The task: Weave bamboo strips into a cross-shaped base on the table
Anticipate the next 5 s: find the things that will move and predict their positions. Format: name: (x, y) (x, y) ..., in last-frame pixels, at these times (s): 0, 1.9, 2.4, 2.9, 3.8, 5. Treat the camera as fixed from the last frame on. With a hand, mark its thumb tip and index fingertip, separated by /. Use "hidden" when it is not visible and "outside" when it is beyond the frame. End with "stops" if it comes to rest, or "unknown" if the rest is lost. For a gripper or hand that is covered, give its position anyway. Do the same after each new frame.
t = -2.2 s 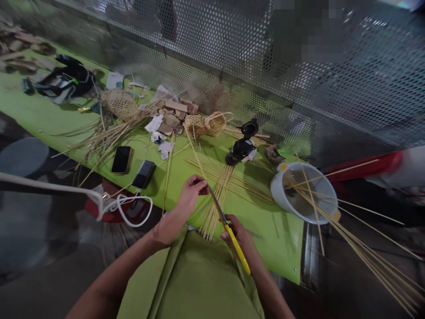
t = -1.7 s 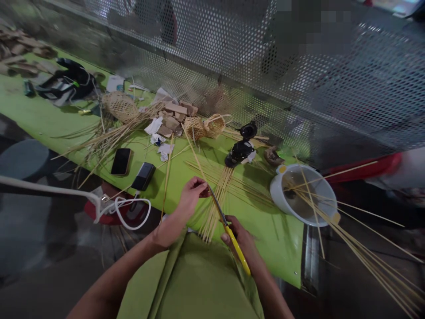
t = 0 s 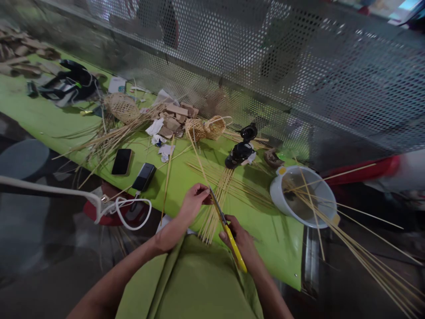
left hand: (215, 189)/(208, 193) (210, 181)/(206, 182) (207, 182)/(202, 185) (207, 181)/(201, 185) (209, 183)/(202, 186) (209, 185)/(204, 189)

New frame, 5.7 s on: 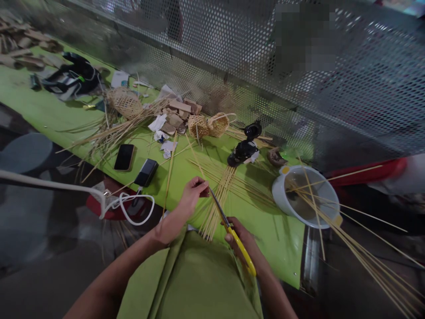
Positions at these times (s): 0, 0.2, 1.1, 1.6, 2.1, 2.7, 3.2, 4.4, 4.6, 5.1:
scissors with red and yellow handles: (230, 230) (230, 230) (230, 229) (235, 221) (236, 224) (247, 206) (195, 161) (172, 141) stops
thin bamboo strip: (207, 183) (206, 183) (207, 182) (207, 184) (204, 181) (198, 195) (177, 187) (275, 189) outside (350, 214)
left hand: (211, 182)/(205, 187) (211, 182)/(205, 187) (213, 181)/(207, 185) (214, 183)/(208, 187) (210, 181)/(203, 182) (195, 178)/(191, 175) (177, 177)/(175, 180) (223, 172)/(221, 172) (213, 173)/(210, 173) (195, 180)/(192, 179)
right hand: (222, 234)/(222, 226) (222, 234)/(222, 225) (222, 231)/(222, 224) (224, 228)/(226, 215) (226, 230)/(227, 217) (243, 210)/(246, 202) (200, 168)/(192, 158) (284, 190)/(285, 190) (418, 220)/(420, 220) (304, 198)/(299, 203)

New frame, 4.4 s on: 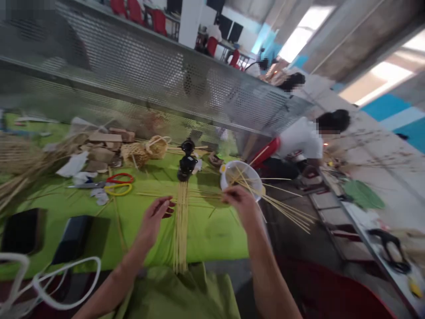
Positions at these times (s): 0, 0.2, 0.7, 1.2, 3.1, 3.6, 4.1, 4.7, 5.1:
thin bamboo strip: (216, 197) (289, 186) (267, 188) (280, 182) (249, 182) (251, 178) (284, 187) (257, 213) (219, 237)
left hand: (170, 202)/(172, 199) (163, 205)/(162, 204) (147, 220)/(145, 218) (163, 212)/(160, 209) (192, 217)/(192, 216) (195, 217)/(196, 216) (193, 216)/(192, 215) (197, 211)/(198, 210) (186, 216)/(186, 221)
right hand: (221, 196)/(222, 194) (284, 183)/(285, 182) (242, 189)/(241, 193) (271, 180)/(266, 179) (235, 191)/(236, 191) (244, 185)/(243, 191) (274, 184)/(270, 187) (250, 212)/(245, 215) (206, 234)/(204, 234)

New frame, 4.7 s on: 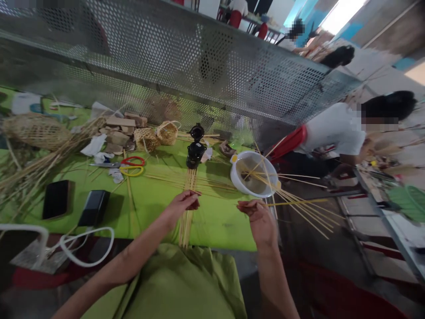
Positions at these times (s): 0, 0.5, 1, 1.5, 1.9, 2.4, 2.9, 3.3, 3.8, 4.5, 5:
thin bamboo strip: (264, 206) (221, 224) (217, 228) (213, 230) (212, 233) (211, 238) (210, 240) (210, 240) (211, 240) (212, 238) (219, 222)
left hand: (199, 196)/(200, 195) (189, 200)/(189, 206) (190, 217)/(193, 216) (188, 217)/(192, 216) (188, 219)/(191, 217) (189, 215)/(190, 215) (188, 216)/(190, 215) (186, 217)/(191, 213) (188, 214)/(190, 214) (190, 215)/(191, 216) unknown
right hand: (256, 203)/(250, 206) (208, 220)/(205, 220) (196, 207)/(197, 212) (195, 211)/(195, 212) (194, 210)/(195, 210) (195, 209)/(196, 209) (192, 208)/(193, 210) (193, 208)/(195, 210) (193, 208)/(195, 211) (194, 208)/(196, 210) (203, 216)/(204, 224)

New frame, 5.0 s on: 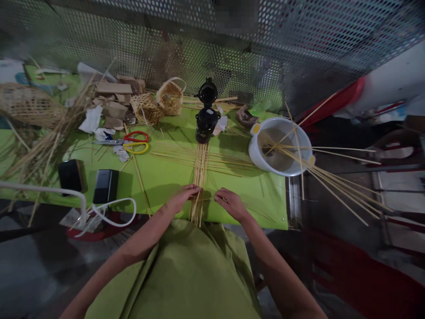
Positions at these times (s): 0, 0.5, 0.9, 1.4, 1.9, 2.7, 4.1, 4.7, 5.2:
thin bamboo strip: (232, 203) (226, 204) (230, 200) (229, 184) (227, 187) (222, 187) stops
right hand: (215, 197)/(216, 204) (213, 209)/(213, 212) (211, 206)/(212, 209) (208, 187)/(204, 183) (203, 187)/(201, 188) stops

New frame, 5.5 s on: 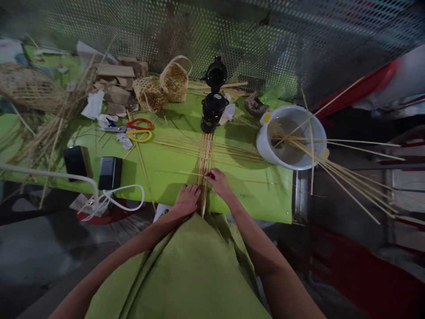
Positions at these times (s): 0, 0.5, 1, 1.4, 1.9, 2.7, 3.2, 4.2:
thin bamboo strip: (226, 178) (228, 179) (229, 180) (229, 181) (226, 181) (227, 181) (218, 171) (224, 188)
left hand: (199, 201)/(201, 189) (200, 189)/(200, 187) (196, 175)/(199, 180) (192, 170)/(198, 178) (194, 177)/(201, 172) (195, 174)/(196, 175) (193, 176)/(192, 173) (194, 183)/(197, 181)

